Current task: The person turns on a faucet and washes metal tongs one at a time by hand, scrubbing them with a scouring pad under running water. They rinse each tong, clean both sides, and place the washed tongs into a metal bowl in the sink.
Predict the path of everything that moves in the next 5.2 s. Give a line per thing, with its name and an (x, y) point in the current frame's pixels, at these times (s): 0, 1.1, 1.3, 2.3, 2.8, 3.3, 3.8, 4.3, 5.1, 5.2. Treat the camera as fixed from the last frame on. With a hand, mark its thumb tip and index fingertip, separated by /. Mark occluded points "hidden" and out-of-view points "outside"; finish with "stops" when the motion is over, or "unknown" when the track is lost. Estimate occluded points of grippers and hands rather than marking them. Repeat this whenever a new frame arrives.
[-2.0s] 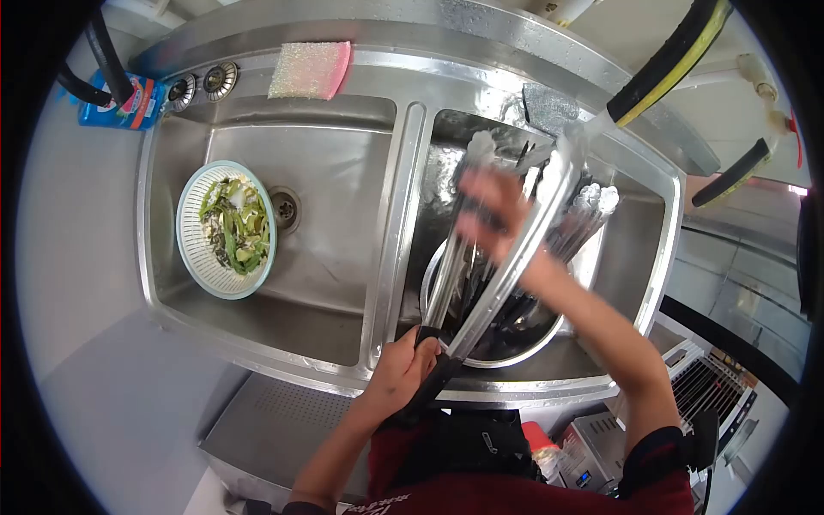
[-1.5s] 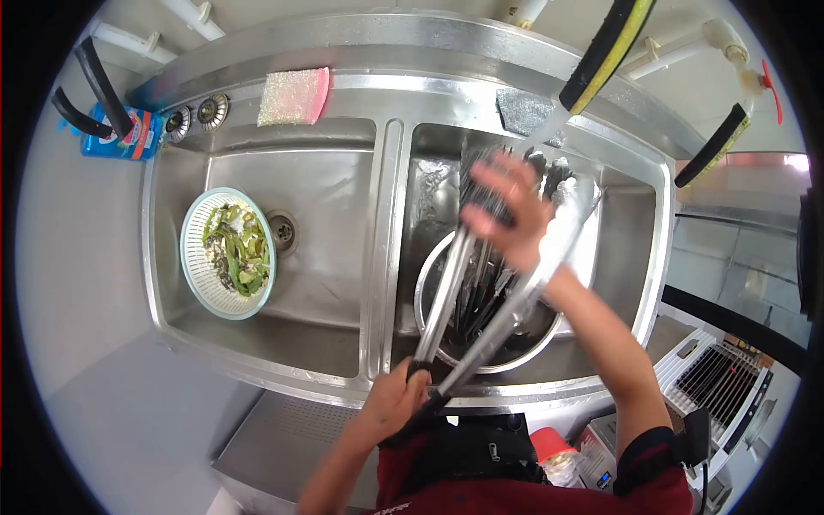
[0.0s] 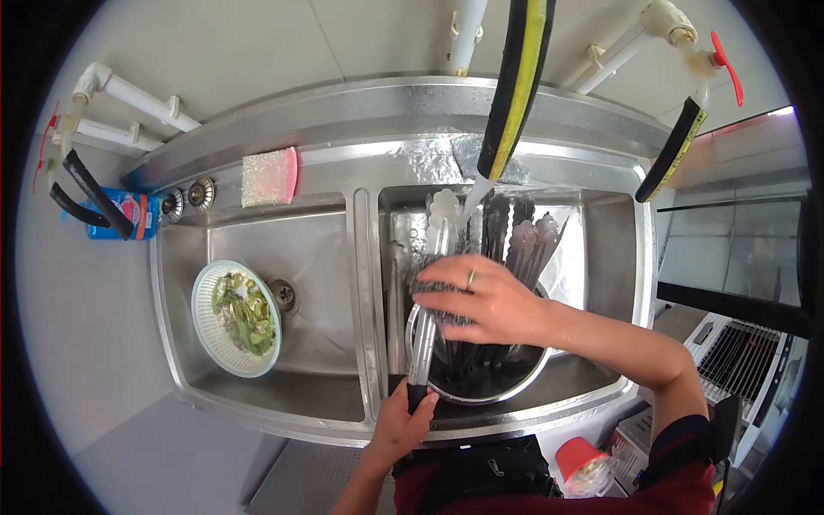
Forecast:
steel tongs with black handle: (422, 322) (423, 318) (428, 318) (421, 323) (402, 328) (414, 386) (557, 270) (525, 245) (459, 218) (417, 226)
steel wool scouring pad: (447, 296) (518, 171) (444, 268) (430, 289) (590, 249) (578, 275) stops
left hand: (434, 396)/(429, 395) (432, 412)/(427, 411) (441, 402)/(436, 402) (435, 407)/(427, 407) (411, 427)/(403, 427) outside/(375, 505) (459, 184)/(481, 192) (425, 165)/(454, 163) (368, 148)/(369, 159) (286, 152)/(294, 168)
right hand: (447, 321)/(428, 296) (511, 168)/(507, 138) (456, 299)/(436, 268) (438, 320)/(420, 304) (597, 267)/(609, 236) (429, 464)/(411, 456) (576, 307)/(592, 300) (533, 267)/(557, 264) (477, 236)/(488, 219) (460, 271)/(468, 245)

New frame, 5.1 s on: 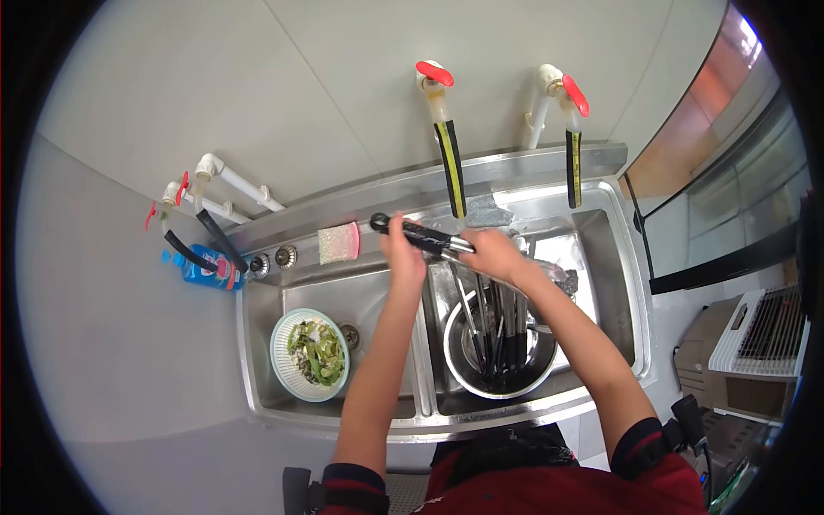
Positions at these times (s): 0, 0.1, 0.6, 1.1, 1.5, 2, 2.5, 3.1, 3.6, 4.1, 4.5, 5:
steel tongs with black handle: (461, 250) (433, 255) (352, 249) (404, 253) (408, 260) stops
steel wool scouring pad: (568, 281) (568, 281) (568, 281) (568, 281) (567, 279) (572, 293) (533, 320) (527, 325) (517, 341) (514, 345) (503, 331) (497, 346)
left hand: (398, 213)/(400, 219) (363, 216)/(366, 223) (318, 211)/(310, 217) (399, 228)/(388, 228) (389, 256)/(373, 248) (506, 333)/(498, 320) (535, 327)/(527, 317) (523, 329)/(520, 319) (503, 319)/(505, 338) (497, 321)/(498, 339) (478, 324)/(489, 326) (476, 326)/(487, 337)
right hand: (465, 252)/(471, 243) (453, 268)/(457, 256) (504, 311)/(504, 301) (582, 317)/(584, 310) (563, 295)/(565, 273) (591, 295)/(570, 290) (541, 325)/(540, 315) (538, 325)/(534, 318) (515, 347)/(517, 338) (530, 339)/(515, 343) (505, 351)/(510, 331) (508, 354)/(501, 351)

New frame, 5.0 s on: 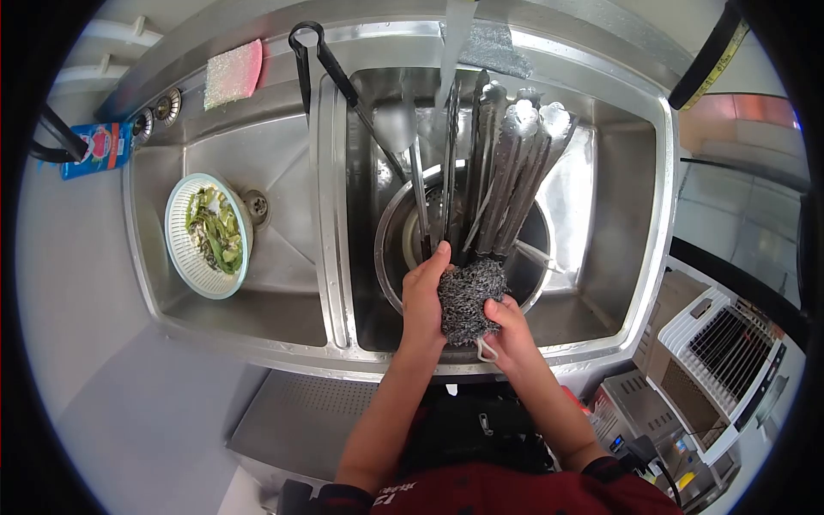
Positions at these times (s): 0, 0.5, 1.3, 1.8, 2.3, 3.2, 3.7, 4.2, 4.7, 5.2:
steel tongs with black handle: (434, 197) (434, 197) (434, 197) (427, 210) (409, 256) (492, 244) (464, 243) (470, 247) (450, 245) (470, 254)
steel wool scouring pad: (471, 300) (459, 285) (464, 293) (512, 285) (486, 275) (438, 240) (419, 155) (432, 102) (409, 164) (434, 87)
left hand: (437, 243)/(453, 269) (438, 256)/(435, 264) (383, 244)/(386, 232) (421, 244)/(421, 249) (381, 319)/(401, 327) (447, 310)/(451, 324) (422, 313)/(430, 337) (426, 337)/(430, 357) (415, 322)/(417, 347) (416, 333)/(415, 359)
right hand: (483, 305)/(469, 289) (457, 305)/(470, 261) (473, 309)/(474, 260) (527, 309)/(526, 266) (529, 285)/(503, 241) (456, 263)/(427, 212) (426, 165)/(416, 156) (433, 96)/(430, 102) (405, 162)/(402, 160) (429, 98)/(417, 95)

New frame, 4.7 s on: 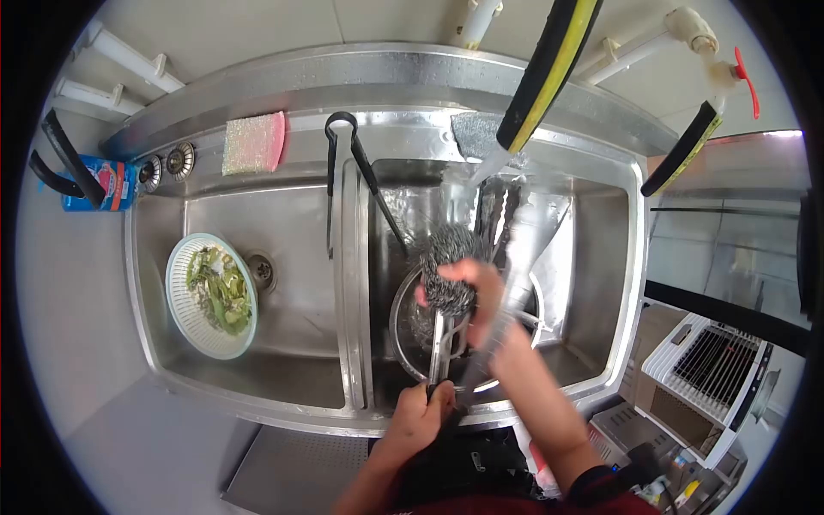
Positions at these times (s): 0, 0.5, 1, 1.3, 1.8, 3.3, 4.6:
steel tongs with black handle: (470, 322) (487, 329) (487, 309) (476, 307) (472, 313) (399, 315) (480, 325)
steel wool scouring pad: (452, 269) (474, 209) (499, 197) (442, 264) (445, 285) (421, 306) (465, 205)
left hand: (443, 384)/(445, 403) (445, 392)/(445, 413) (449, 371)/(451, 388) (434, 365)/(442, 378) (436, 377)/(438, 395) (411, 444)/(391, 426) (428, 393)/(432, 410)
right hand: (441, 261)/(433, 257) (464, 213)/(452, 206) (506, 170)/(497, 167) (442, 243)/(431, 236) (439, 265)/(429, 255) (449, 293)/(402, 289) (463, 192)/(455, 190)

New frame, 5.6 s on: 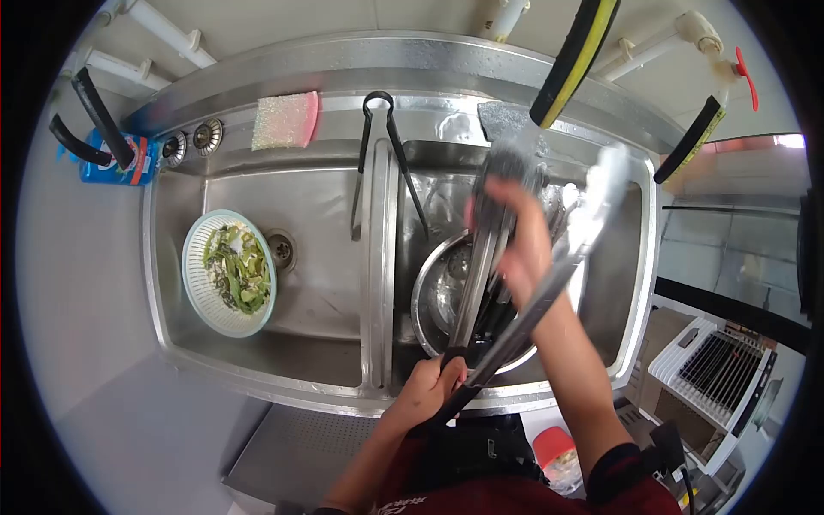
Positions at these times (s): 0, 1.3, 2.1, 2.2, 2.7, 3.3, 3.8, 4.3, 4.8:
steel tongs with black handle: (502, 296) (565, 258) (494, 192) (398, 178) (383, 173) (382, 187) stops
steel tongs with black handle: hidden (507, 328) (507, 328) (507, 328) (507, 328) (507, 328) (507, 328) (506, 301) (575, 286)
steel wool scouring pad: (505, 187) (468, 368) (468, 368) (468, 368) (462, 316) (500, 327) (561, 353) (553, 354) (506, 310)
left hand: (459, 360)/(460, 379) (494, 160)/(519, 164) (425, 107)/(438, 117) (261, 72)/(261, 76) (400, 135)/(368, 130) (468, 312)/(459, 289) (479, 310)/(463, 297) (445, 324)/(441, 325) (480, 352)/(477, 348)
right hand: (487, 182)/(483, 186) (641, 304)/(654, 299) (560, 268)/(580, 252) (537, 302)/(568, 248) (458, 350)/(461, 329) (486, 348)/(511, 294) (584, 324)/(557, 312) (581, 328)/(543, 317) (513, 303)/(495, 269)

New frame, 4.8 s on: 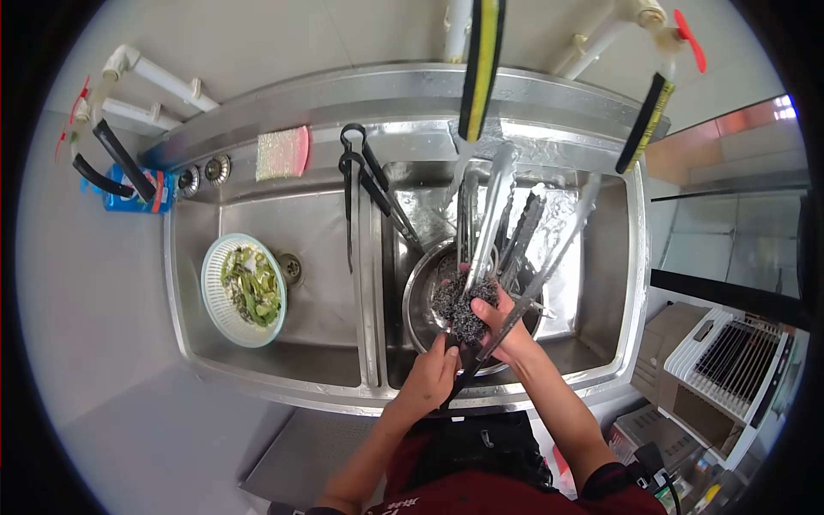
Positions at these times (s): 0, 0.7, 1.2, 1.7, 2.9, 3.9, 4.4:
steel tongs with black handle: (505, 277) (461, 254) (449, 291) (442, 277) (425, 254) (401, 265) (405, 279)
steel wool scouring pad: (466, 306) (447, 299) (442, 240) (440, 253) (428, 186) (418, 315) (453, 303)
left hand: (453, 347)/(453, 345) (454, 345)/(465, 349) (441, 375)/(449, 378) (440, 359)/(449, 369) (429, 323)/(432, 336) (418, 338)/(427, 353) (428, 386)/(410, 379)
right hand: (474, 300)/(465, 272) (452, 306)/(447, 273) (438, 226)/(438, 214) (436, 233)/(431, 235) (444, 164)/(439, 168) (418, 291)/(414, 271) (483, 285)/(461, 277)

